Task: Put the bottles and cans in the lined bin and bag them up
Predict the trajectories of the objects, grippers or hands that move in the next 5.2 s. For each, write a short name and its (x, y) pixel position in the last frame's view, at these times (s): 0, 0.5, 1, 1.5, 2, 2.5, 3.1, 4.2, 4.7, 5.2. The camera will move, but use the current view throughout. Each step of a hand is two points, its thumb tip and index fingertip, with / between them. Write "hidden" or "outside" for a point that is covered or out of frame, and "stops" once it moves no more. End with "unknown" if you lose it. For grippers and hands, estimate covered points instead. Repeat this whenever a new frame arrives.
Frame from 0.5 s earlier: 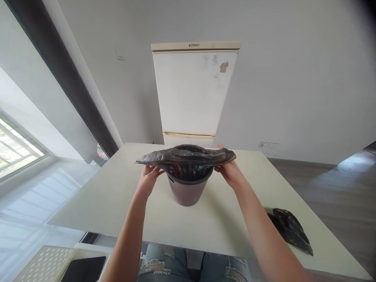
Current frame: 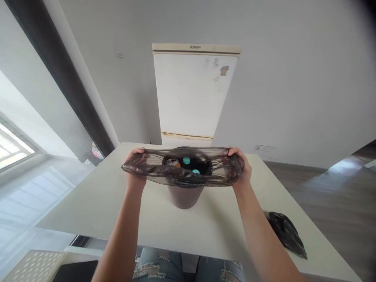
black trash bag with bottles: (185, 168) (186, 169) (186, 166) (190, 168) (188, 168) (185, 168) (185, 172) (180, 173) (211, 132) (232, 152)
mauve plastic waste bin: (186, 190) (186, 190) (186, 190) (186, 190) (186, 190) (186, 190) (186, 190) (186, 190) (186, 190) (181, 173)
left hand: (142, 153)/(142, 152) (159, 182)/(159, 156) (147, 146)/(152, 152) (187, 153)/(192, 150) (183, 162)/(193, 154) (180, 155)/(185, 157) (189, 157)/(190, 163) (177, 147)/(177, 141) (166, 190)/(160, 173) (181, 198)/(168, 180)
right hand: (236, 154)/(230, 156) (219, 179)/(218, 160) (229, 152)/(228, 152) (198, 150)/(201, 148) (187, 160)/(192, 158) (194, 164)/(187, 157) (195, 162)/(193, 168) (179, 158)/(187, 166) (270, 96)/(250, 112) unknown

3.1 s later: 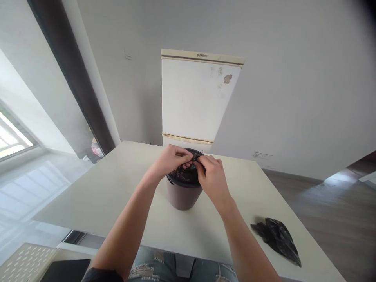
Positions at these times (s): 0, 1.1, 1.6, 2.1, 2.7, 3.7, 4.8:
black trash bag with bottles: (187, 171) (183, 171) (214, 135) (233, 155) (246, 170) hidden (270, 217)
empty black trash bag: (278, 239) (278, 239) (278, 239) (278, 239) (278, 239) (278, 239) (275, 260)
mauve plastic waste bin: (184, 187) (184, 187) (184, 187) (188, 172) stops
left hand: (192, 157)/(193, 163) (181, 146)/(182, 141) (166, 189)/(161, 172) (179, 198)/(167, 180) (180, 198)/(168, 182) (182, 198)/(170, 184) (181, 198)/(171, 185)
right hand: (197, 162)/(194, 168) (183, 157)/(190, 166) (271, 104)/(252, 118) unknown

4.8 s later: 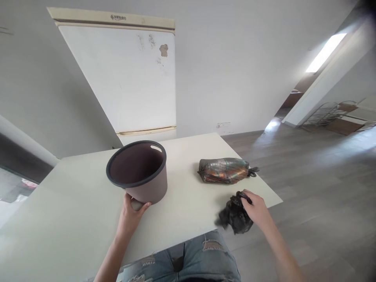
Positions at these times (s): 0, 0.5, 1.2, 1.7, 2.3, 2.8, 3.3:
empty black trash bag: (236, 214) (235, 192) (218, 194) (175, 234) (162, 235) (140, 234) (156, 242)
left hand: (149, 200)/(135, 191) (148, 201)/(134, 190) (140, 201)/(123, 191) (168, 228)/(171, 219) (107, 220)/(115, 225) (137, 219)/(145, 219) (158, 230)/(163, 234)
right hand: (240, 195)/(240, 199) (226, 172)/(220, 158) (228, 182)/(228, 178) (185, 210)/(182, 206) (197, 181)/(196, 179) (148, 261)/(147, 229) (174, 207)/(170, 206)

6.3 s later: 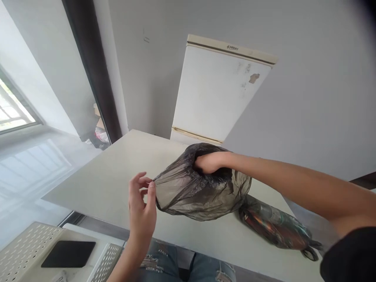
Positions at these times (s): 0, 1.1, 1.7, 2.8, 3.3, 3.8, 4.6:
empty black trash bag: (203, 186) (210, 180) (208, 174) (205, 174) (203, 174) (209, 174) (243, 160)
mauve plastic waste bin: (206, 179) (206, 179) (206, 179) (206, 179) (206, 179) (206, 179) (243, 162)
left hand: (153, 184)/(148, 176) (185, 187)/(181, 181) (177, 177)/(177, 177) (185, 193)/(183, 177) (166, 184)/(172, 181) (167, 184)/(171, 183) (167, 184)/(171, 185)
right hand: (201, 170)/(198, 171) (219, 142)/(209, 153) (224, 184)/(226, 192) (218, 172)/(210, 171) (218, 182)/(212, 183) (234, 185)/(240, 179) (257, 163)/(258, 153)

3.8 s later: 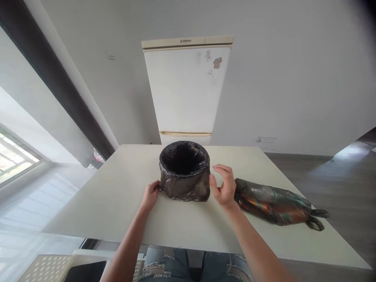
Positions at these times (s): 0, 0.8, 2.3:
empty black trash bag: (184, 172) (220, 149) (264, 149)
mauve plastic waste bin: (184, 172) (220, 151) (264, 152)
right hand: (211, 177)/(213, 170) (231, 149)/(229, 139) (301, 193)/(293, 194)

